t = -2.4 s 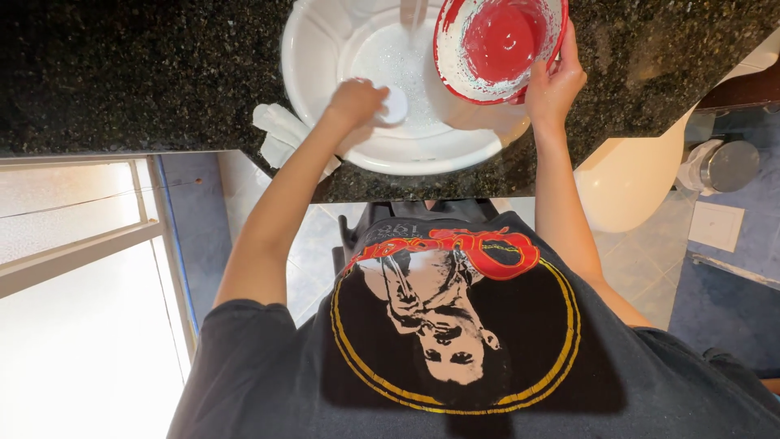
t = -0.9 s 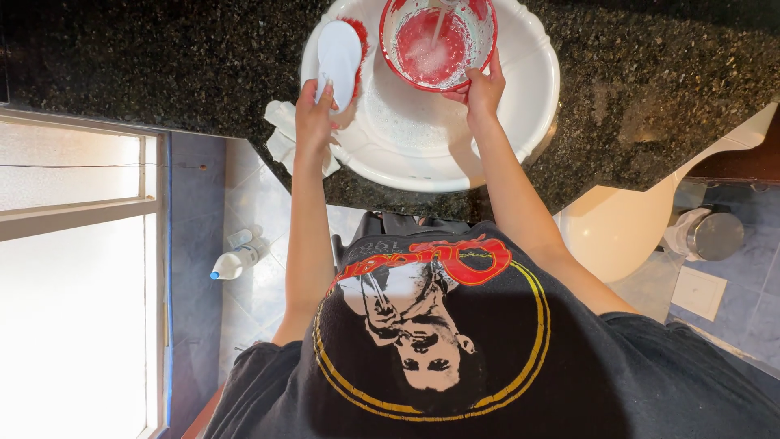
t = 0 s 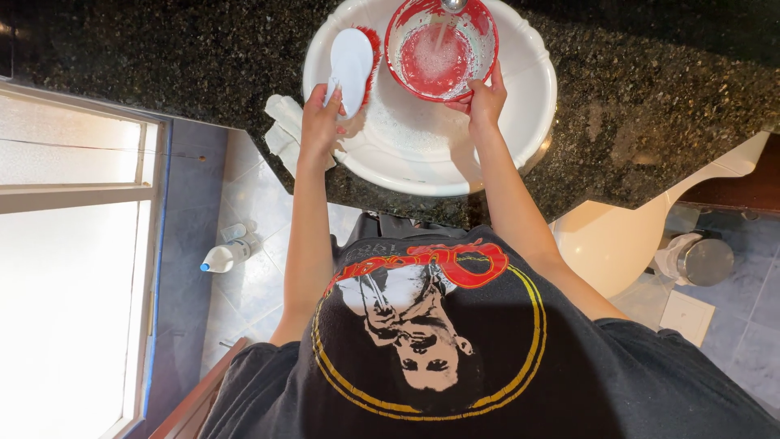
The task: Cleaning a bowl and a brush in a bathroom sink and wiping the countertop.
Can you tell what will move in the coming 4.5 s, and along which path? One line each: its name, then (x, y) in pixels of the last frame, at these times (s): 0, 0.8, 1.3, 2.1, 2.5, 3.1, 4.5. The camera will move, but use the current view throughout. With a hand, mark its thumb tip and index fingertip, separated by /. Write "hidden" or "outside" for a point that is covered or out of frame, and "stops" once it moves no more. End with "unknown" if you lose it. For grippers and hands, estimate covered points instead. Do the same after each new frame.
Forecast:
red bowl with white residue: (441, 48) (446, 50) (443, 56) (442, 53) (443, 63) (444, 58) (447, 59)
white scrub brush with red bristles: (353, 68) (357, 63) (350, 72) (344, 84) (361, 94) (359, 88) (343, 93)
left hand: (337, 90)/(345, 90) (350, 112)/(357, 107) (347, 120)/(353, 118) (343, 131)/(345, 119) (335, 119)/(350, 123) (334, 123)/(345, 126) (300, 99)/(314, 114)
right hand: (473, 85)/(492, 55) (479, 89)/(497, 60) (477, 92)/(492, 62) (481, 91)/(490, 55) (482, 97)/(489, 60) (485, 90)/(492, 55) (481, 95)/(506, 67)

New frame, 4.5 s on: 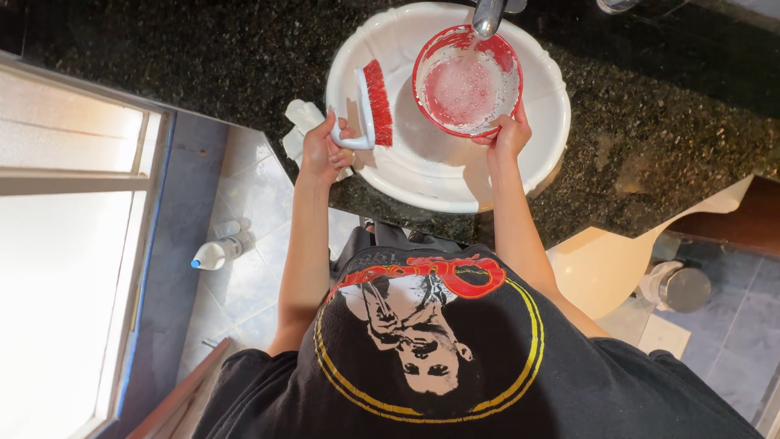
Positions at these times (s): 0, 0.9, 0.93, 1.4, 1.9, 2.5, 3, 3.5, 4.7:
red bowl with white residue: (468, 82) (459, 99) (460, 101) (513, 125) (550, 133) (506, 111) (447, 127) (380, 154) (554, 274)
white scrub brush with red bristles: (369, 107) (366, 98) (366, 96) (443, 64) (439, 86) (420, 113) (337, 164) (288, 168) (400, 176)
left hand: (326, 109)/(339, 124) (342, 87)/(344, 103) (347, 85)/(348, 100) (433, 65)/outside (445, 72)/(495, 11) (409, 134)/(401, 132) (325, 191)/(333, 189) (274, 189)/(285, 184) (387, 189)/(394, 186)
right hand: (498, 120)/(523, 94) (486, 139)/(515, 116) (488, 142)/(517, 119) (528, 179)/(561, 150) (564, 190)/(596, 158) (548, 158)/(560, 113) (505, 156)/(502, 108) (435, 186)/(434, 130) (547, 337)/(588, 311)

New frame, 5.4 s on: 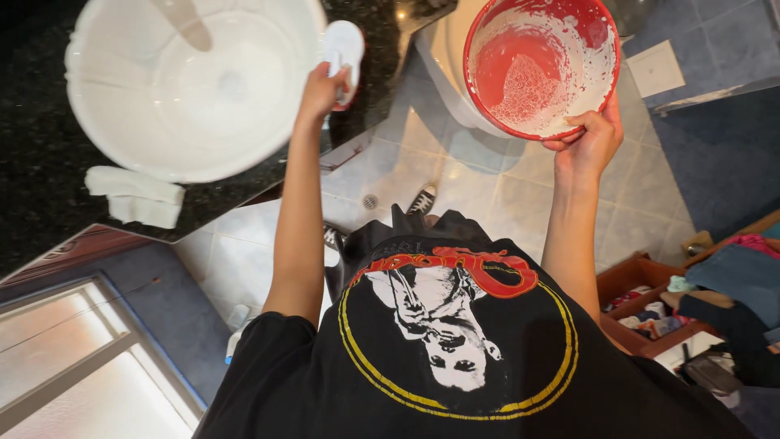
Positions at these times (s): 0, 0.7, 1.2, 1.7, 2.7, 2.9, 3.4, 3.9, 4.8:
red bowl with white residue: (541, 65) (588, 9) outside outside outside outside outside (544, 21) (601, 18)
left hand: (345, 69)/(348, 74) (435, 17)/(426, 25) outside (498, 5)/(491, 17) (577, 160)/(570, 166) (573, 175)/(568, 181) (580, 155)/(579, 159) (571, 158)/(572, 162) (559, 147)/(561, 153)
right hand: (579, 123)/(602, 73) (624, 52)/(657, 25) outside outside outside outside outside (567, 0)/outside (631, 20)/outside

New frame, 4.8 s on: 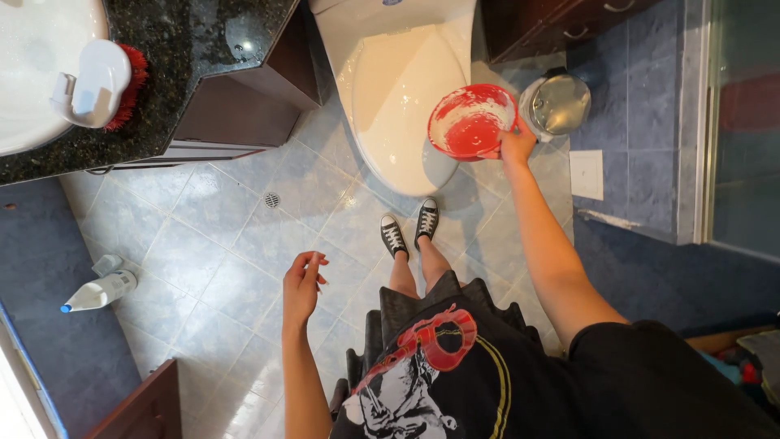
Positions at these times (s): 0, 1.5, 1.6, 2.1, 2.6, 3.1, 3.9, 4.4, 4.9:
red bowl with white residue: (473, 122) (545, 182) (556, 183) (508, 180) (352, 187) (203, 123) (3, 15) outside outside
left hand: (315, 253)/(325, 257) (357, 303)/(365, 304) (360, 314)/(368, 313) (236, 384)/(260, 379) (71, 426)/(98, 421) outside outside outside outside
right hand: (496, 136)/(512, 110) (566, 221)/(568, 226) (578, 224)/(582, 228) (548, 221)/(563, 195) (395, 223)/(413, 185) (256, 177)/(264, 121) (64, 44)/(76, 39) (22, 43)/(45, 17) (26, 52)/(51, 43)

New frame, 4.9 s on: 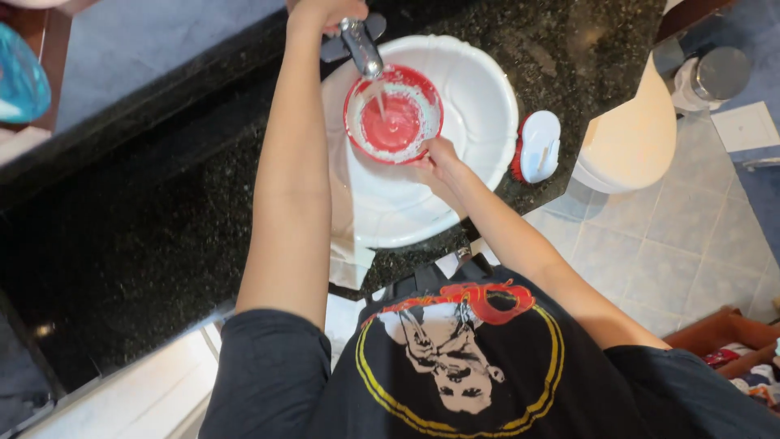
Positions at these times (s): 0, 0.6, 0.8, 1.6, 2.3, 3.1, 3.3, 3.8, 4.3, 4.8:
chrome faucet handle: (341, 12) (331, 2) (333, 3) (331, 1) outside stops
left hand: (357, 9)/(347, 10) (348, 14)/(331, 9) (345, 11)/(328, 7) (348, 12)/(329, 3) (352, 7)/outside (360, 6)/outside (363, 7)/outside stops

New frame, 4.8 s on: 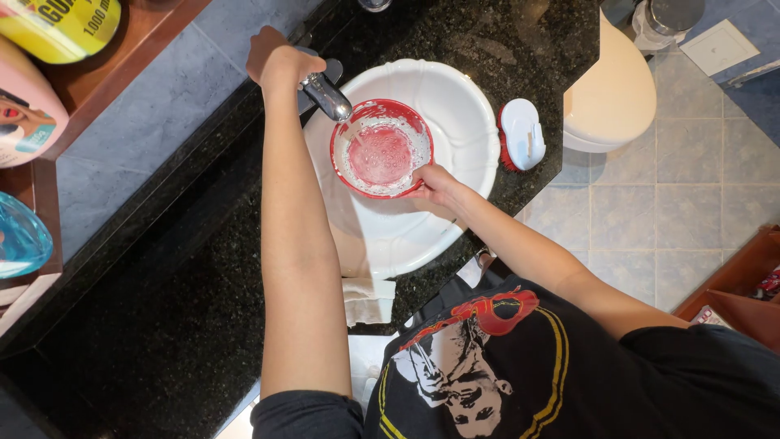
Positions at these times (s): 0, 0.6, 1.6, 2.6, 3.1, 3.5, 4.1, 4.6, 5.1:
red bowl with white residue: (381, 149) (373, 151) (375, 145) (393, 152) (538, 209) (734, 221) outside outside (779, 29)
white toilet lid: (611, 90) (611, 90) (611, 90) (611, 90) (611, 90) (611, 90) (611, 90) (611, 90) (610, 65)
chrome faucet handle: (302, 68) (303, 66) (302, 69) (314, 60) (442, 84) hidden hidden hidden hidden
left hand: (316, 68)/(291, 61) (318, 69)/(293, 64) (317, 69)/(290, 63) (334, 78)/(306, 74) (530, 135)/(501, 126) (684, 175)/(656, 175) (670, 122)/(644, 135) (633, 135)/(612, 154) (588, 116)/(588, 144)
right hand: (416, 184)/(414, 167) (409, 182)/(407, 159) (408, 180)/(409, 157) (427, 184)/(430, 161) (591, 241)/(578, 198) (772, 273)/(763, 241) outside outside outside

